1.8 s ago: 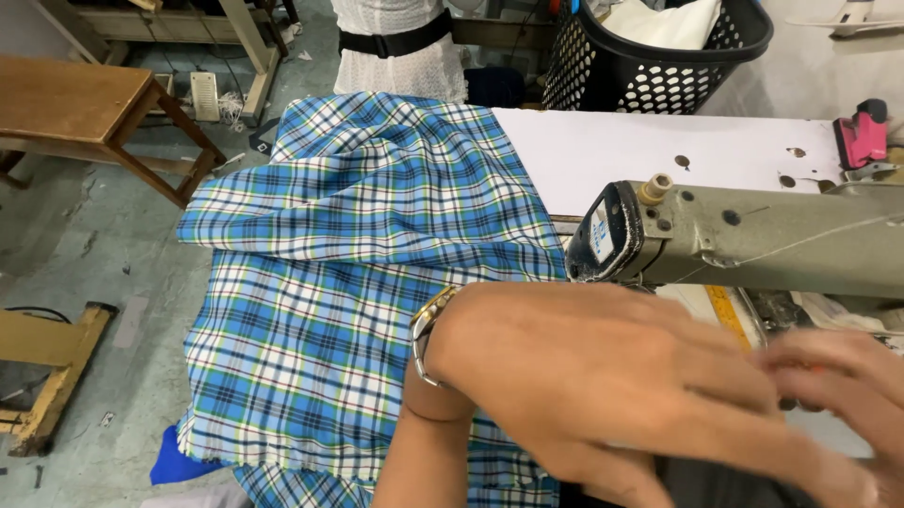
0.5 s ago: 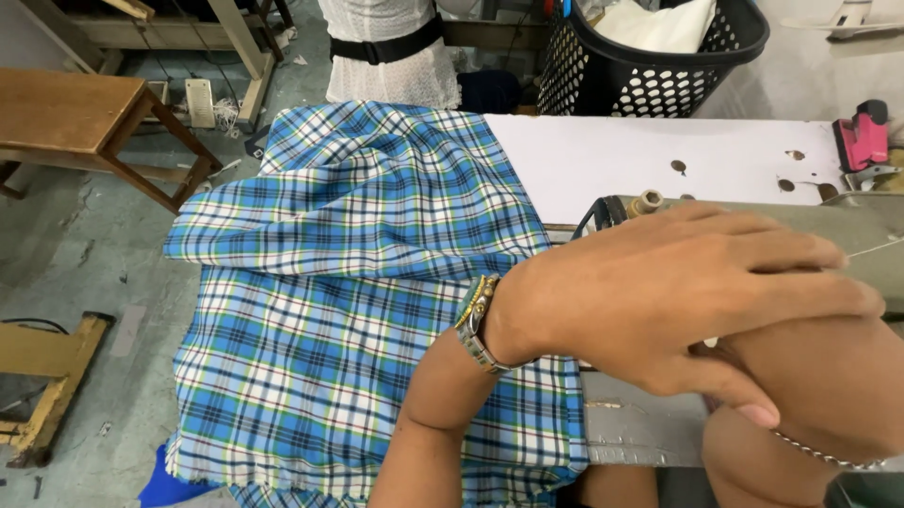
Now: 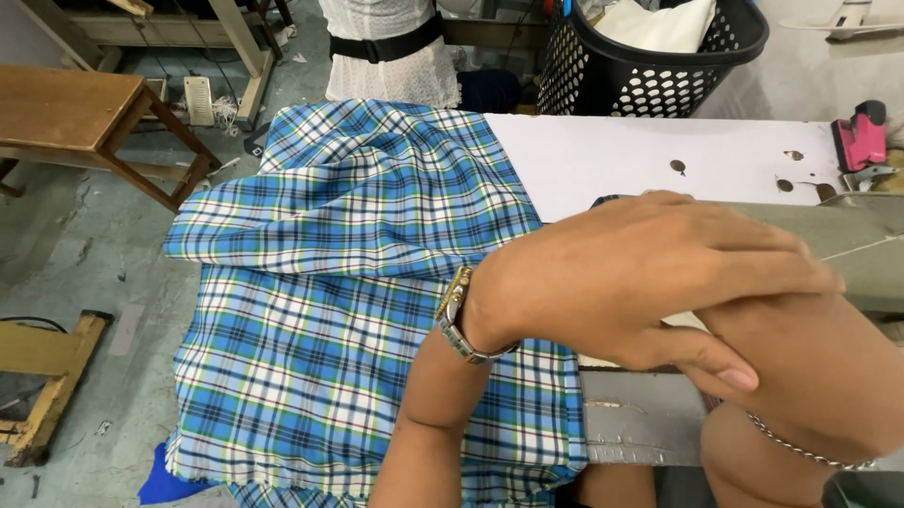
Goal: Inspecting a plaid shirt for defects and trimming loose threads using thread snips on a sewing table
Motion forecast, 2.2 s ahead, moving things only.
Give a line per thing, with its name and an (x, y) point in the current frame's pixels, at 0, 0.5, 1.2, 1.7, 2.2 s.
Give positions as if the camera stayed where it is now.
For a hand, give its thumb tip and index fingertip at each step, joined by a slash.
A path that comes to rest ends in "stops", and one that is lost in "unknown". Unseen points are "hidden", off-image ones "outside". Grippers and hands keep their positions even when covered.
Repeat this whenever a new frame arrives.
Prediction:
left hand: (754, 386)/(828, 285) (734, 316)/(753, 253) (733, 339)/(769, 260) (599, 113)/outside (536, 3)/outside
right hand: (720, 322)/(701, 265) (650, 333)/(651, 271) (647, 340)/(643, 289) (637, 325)/(640, 256) (646, 324)/(650, 247)

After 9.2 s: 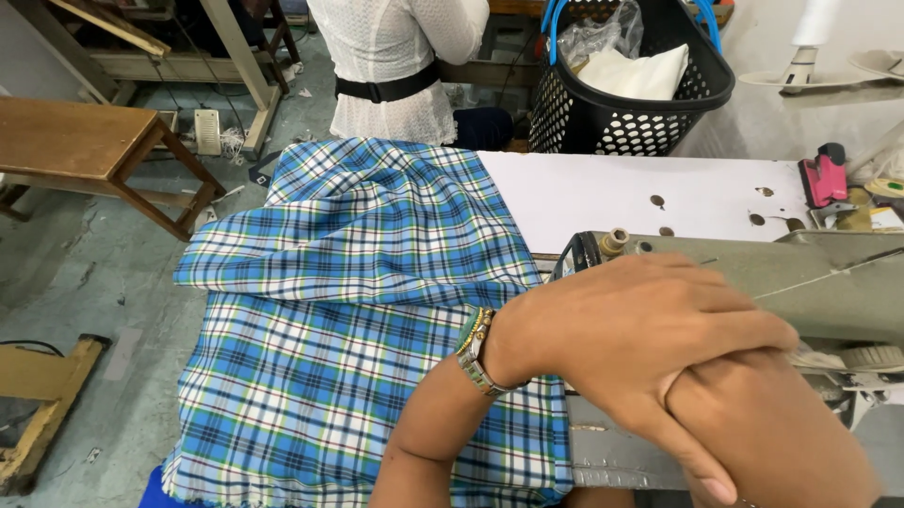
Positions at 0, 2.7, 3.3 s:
left hand: (714, 502)/(782, 353) (717, 453)/(806, 357) (691, 422)/(765, 342)
right hand: (792, 399)/(765, 376) (801, 402)/(768, 349) (671, 396)/(654, 353)

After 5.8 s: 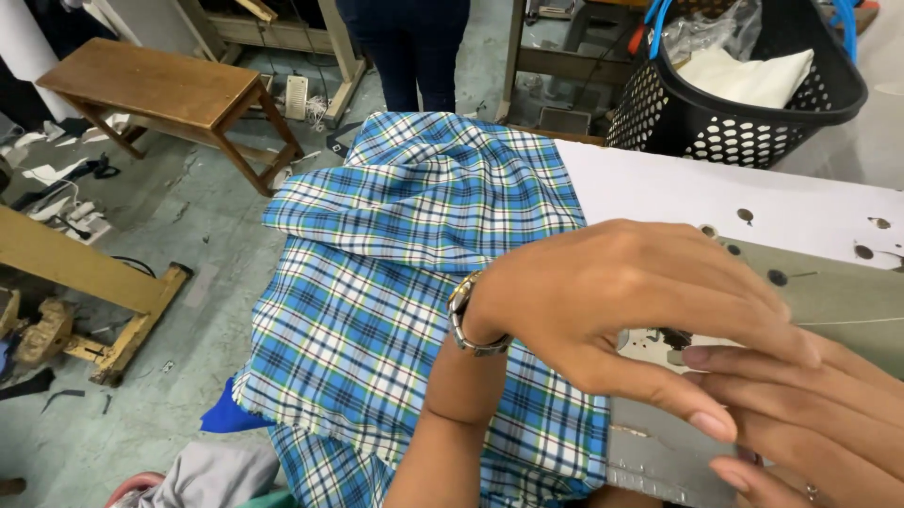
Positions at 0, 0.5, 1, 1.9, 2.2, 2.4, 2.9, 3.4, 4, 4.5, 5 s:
left hand: (714, 430)/(805, 354) (726, 488)/(855, 421) outside/(823, 455) (719, 464)/(820, 383) (736, 447)/(829, 368) (730, 455)/(811, 383) (735, 463)/(809, 395) (734, 453)/(789, 388) (734, 444)/(782, 381) stops
right hand: (712, 471)/(672, 388) (695, 453)/(665, 387) (700, 488)/(664, 415) (716, 372)/(725, 278) (694, 356)/(691, 301) (700, 346)/(697, 269) (733, 343)/(721, 272) (702, 345)/(679, 270) (686, 336)/(684, 249) (671, 335)/(677, 255) (670, 339)/(674, 262)

